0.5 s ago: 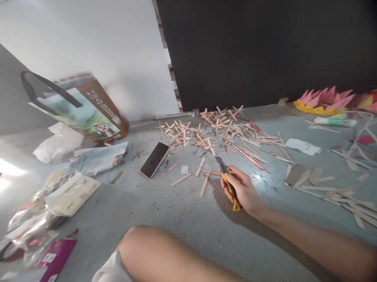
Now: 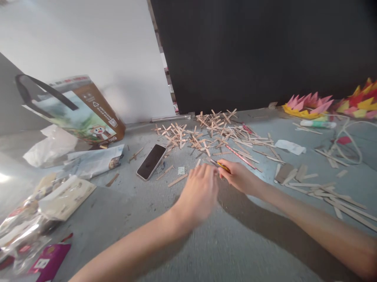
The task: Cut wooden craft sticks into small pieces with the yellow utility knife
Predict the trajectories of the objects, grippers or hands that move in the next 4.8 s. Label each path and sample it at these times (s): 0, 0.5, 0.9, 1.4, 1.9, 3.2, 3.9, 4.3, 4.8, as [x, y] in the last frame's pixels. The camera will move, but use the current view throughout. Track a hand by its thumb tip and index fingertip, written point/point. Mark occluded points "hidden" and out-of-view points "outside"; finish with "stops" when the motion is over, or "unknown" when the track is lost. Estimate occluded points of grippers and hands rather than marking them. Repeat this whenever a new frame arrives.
yellow utility knife: [223, 166] [242, 161] stops
wide wooden craft stick: [177, 180] [188, 180] [196, 180] [185, 187] hidden [200, 183] stops
pale wooden craft stick: [199, 163] [199, 163] [199, 163] [199, 163] [199, 163] [198, 163] [201, 171] [201, 170] [196, 171]
narrow wooden stick piece: hidden hidden hidden hidden hidden [222, 153] [221, 152] [210, 156] [206, 158]
left hand: [214, 182]/[219, 182] [181, 178]/[183, 182] [196, 168]/[193, 171] [187, 174]/[187, 178] [204, 181]/[205, 185] [196, 174]/[197, 177] [190, 173]/[193, 174] [193, 175]/[193, 177] [187, 174]/[190, 178]
right hand: [220, 168]/[217, 171] [211, 178]/[202, 176] [207, 176]/[206, 178] [211, 165]/[210, 168] [209, 171]/[206, 171] unknown

